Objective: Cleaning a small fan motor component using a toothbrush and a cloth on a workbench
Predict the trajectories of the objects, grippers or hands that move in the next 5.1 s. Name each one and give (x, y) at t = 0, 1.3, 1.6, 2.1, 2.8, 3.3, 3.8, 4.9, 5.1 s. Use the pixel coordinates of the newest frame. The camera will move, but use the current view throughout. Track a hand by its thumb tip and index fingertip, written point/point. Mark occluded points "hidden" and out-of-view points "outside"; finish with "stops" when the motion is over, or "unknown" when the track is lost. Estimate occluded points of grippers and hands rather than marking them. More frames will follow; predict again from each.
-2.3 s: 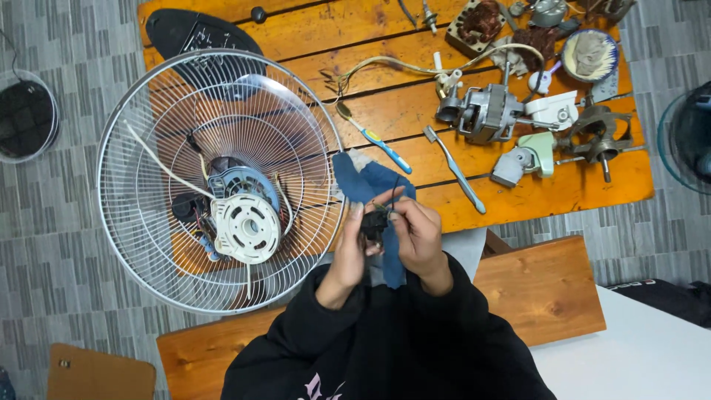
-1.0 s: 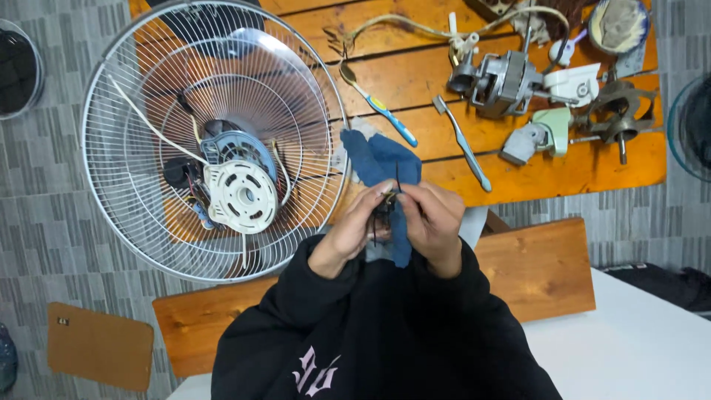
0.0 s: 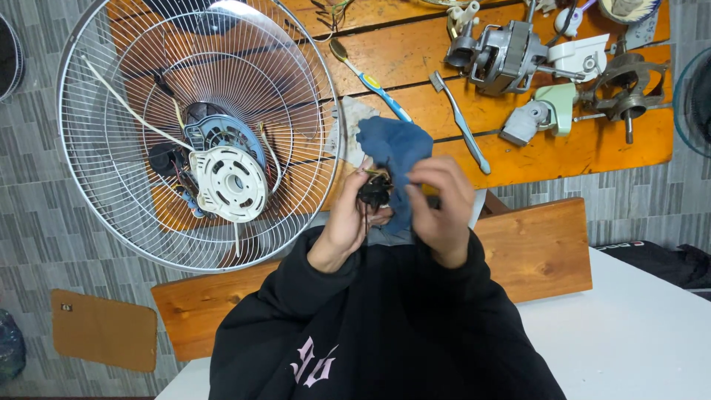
small black motor component with wires: (374, 190) (359, 181) (364, 189) (365, 178) (367, 181) (379, 189) (366, 179) (354, 174) (360, 166)
left hand: (363, 164)/(390, 173) (335, 159)/(379, 165) (327, 171)/(367, 172) (366, 178)/(374, 163) (359, 182)/(373, 176) (370, 181)/(382, 186) (358, 185)/(375, 169) (342, 183)/(350, 166) (356, 181)/(344, 161)
right hand: (412, 180)/(408, 174) (405, 184)/(406, 177) (387, 181)/(385, 174) (386, 180)/(395, 176) (426, 165)/(421, 160) (425, 151)/(420, 157) (389, 177)/(392, 167) (449, 165)/(426, 169) (409, 181)/(398, 173)

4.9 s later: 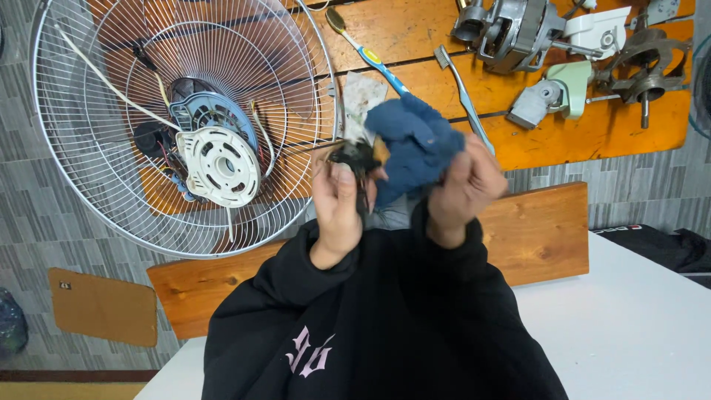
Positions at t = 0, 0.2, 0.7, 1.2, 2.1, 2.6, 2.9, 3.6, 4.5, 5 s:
small black motor component with wires: (355, 159) (362, 151) (369, 163) (384, 174) (373, 166) (388, 169) (358, 157) (352, 184) (376, 179) (355, 165)
blue cloth: (411, 144) (408, 133) (407, 137) (399, 141) (394, 168) (400, 188) (403, 172) (395, 166) (395, 162) (380, 173)
left hand: (342, 168)/(351, 150) (357, 168)/(344, 144) (374, 173)/(360, 169) (395, 190)/(380, 152) (384, 178)/(379, 156) (397, 185)/(383, 150) (346, 158)/(370, 152) (328, 168)/(378, 184) (370, 178)/(382, 195) (346, 159)/(358, 158)
right hand: (458, 151)/(432, 155) (415, 169)/(403, 159) (392, 183)/(392, 166) (407, 168)/(400, 183) (386, 181)/(392, 182) (403, 161)/(398, 183) (432, 162)/(435, 157) (419, 183)/(413, 175) (385, 207)/(384, 192) (385, 175)/(388, 163)

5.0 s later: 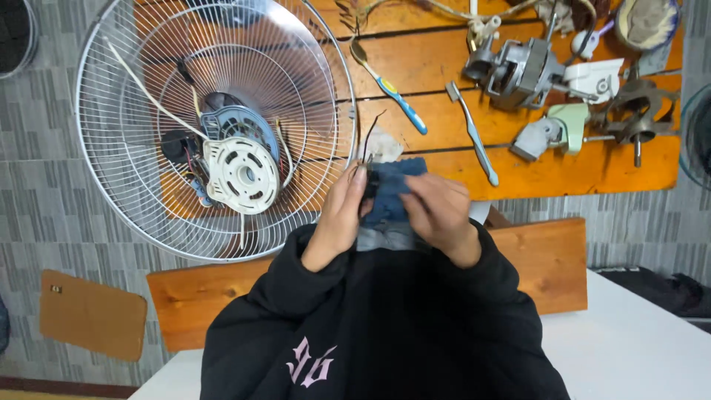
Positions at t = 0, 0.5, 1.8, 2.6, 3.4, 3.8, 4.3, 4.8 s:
small black motor component with wires: (369, 182) (384, 172) (372, 171) (387, 164) (371, 170) (376, 180) (367, 163) (368, 163)
blue cloth: (393, 189) (402, 184) (396, 171) (426, 168) (386, 179) (390, 200) (383, 194) (384, 191)
left hand: (361, 176)/(371, 177) (379, 183)/(389, 185) (363, 177)/(382, 170) (372, 169)/(389, 159) (365, 171)/(391, 172) (379, 186)/(380, 179) (363, 168)/(371, 168) (371, 167)/(372, 162)
right hand: (398, 191)/(401, 181) (391, 204)/(401, 196) (401, 194)/(406, 179) (484, 155)/(461, 178) (391, 187)/(398, 168) (387, 199)/(395, 204) (380, 191)/(392, 180) (384, 181)/(382, 179)

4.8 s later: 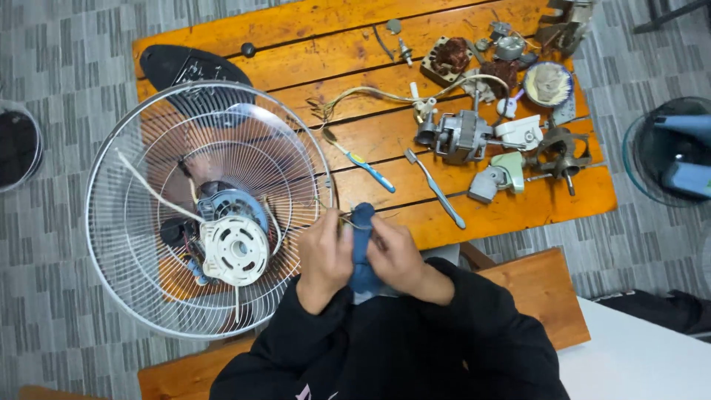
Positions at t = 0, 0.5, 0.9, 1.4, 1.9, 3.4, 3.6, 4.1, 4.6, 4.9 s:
small black motor component with wires: (344, 224) (326, 221) (336, 219) (353, 207) (358, 217) (342, 226) (342, 224) (322, 224) (353, 220) (351, 220)
blue cloth: (362, 247) (349, 241) (362, 253) (370, 229) (380, 240) (367, 214) (368, 213) (370, 223) (381, 222) (378, 233)
left hand: (347, 227)/(348, 223) (327, 223)/(328, 226) (337, 225)/(334, 203) (351, 203)/(360, 221) (376, 221)/(366, 209) (346, 231)/(341, 206) (343, 231)/(342, 206) (343, 236)/(323, 205) (335, 230)/(353, 217) (353, 228)/(360, 217)
right hand: (361, 238)/(359, 236) (345, 234)/(339, 225) (359, 227)/(360, 226) (367, 234)/(369, 221) (379, 226)/(385, 228) (364, 224)/(373, 215) (367, 224)/(376, 215) (377, 226)/(384, 225) (367, 227)/(376, 228) (379, 219)/(384, 225)

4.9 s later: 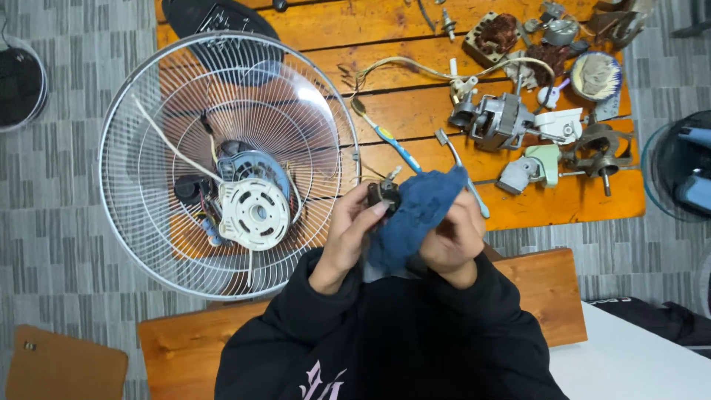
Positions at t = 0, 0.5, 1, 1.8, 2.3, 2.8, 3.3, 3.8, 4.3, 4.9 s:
small black motor component with wires: (383, 197) (359, 214) (367, 207) (403, 204) (393, 229) (395, 224) (385, 225) (383, 216) (398, 222) (395, 234)
blue cloth: (418, 213) (411, 210) (390, 207) (424, 191) (419, 214) (413, 223) (405, 223) (401, 211) (415, 252) (413, 228)
left hand: (385, 206)/(393, 195) (367, 192)/(375, 191) (370, 204)/(385, 198) (368, 231)/(366, 177) (395, 247)/(400, 219) (404, 244)/(397, 203) (387, 246)/(379, 202) (387, 230)/(376, 196) (409, 242)/(396, 206) (405, 257)/(395, 220)
right hand: (422, 198)/(424, 206) (405, 223)/(413, 224) (386, 223)/(391, 218) (427, 207)/(427, 208) (411, 222)/(413, 225) (410, 208)/(398, 217) (405, 237)/(409, 231) (405, 227)/(404, 211) (412, 207)/(401, 215) (407, 237)/(409, 235)

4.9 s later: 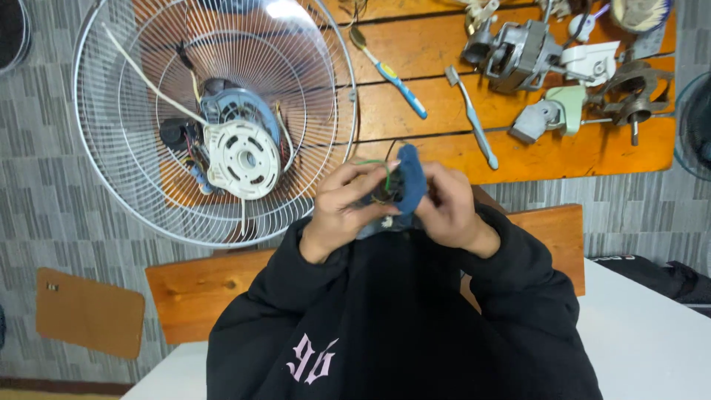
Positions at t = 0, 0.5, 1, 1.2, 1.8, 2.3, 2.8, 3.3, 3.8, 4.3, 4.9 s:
small black motor component with wires: (390, 186) (383, 175) (397, 205) (389, 207) (381, 196) (381, 189) (373, 186) (365, 190) (352, 178) (358, 173) (378, 164)
blue cloth: (410, 179) (402, 156) (407, 212) (401, 194) (390, 180) (392, 172) (385, 169) (378, 175) (372, 167) (381, 164) (406, 161)
left hand: (401, 211)/(391, 170) (388, 193)/(383, 160) (396, 209)/(413, 194) (391, 206)/(407, 189) (381, 197)/(397, 180) (378, 183)/(397, 179) (371, 182)/(391, 182) (375, 205)/(387, 171) (370, 182)/(367, 155) (380, 178)/(375, 153) (391, 172)/(391, 144)
right hand: (403, 188)/(406, 187) (401, 181)/(404, 161) (417, 190)/(407, 177) (408, 201)/(407, 183) (402, 185)/(396, 170) (401, 175)/(397, 158) (391, 174)/(391, 161) (390, 174)/(385, 160) (381, 178)/(381, 153) (391, 167)/(390, 145) (425, 155)/(420, 142)

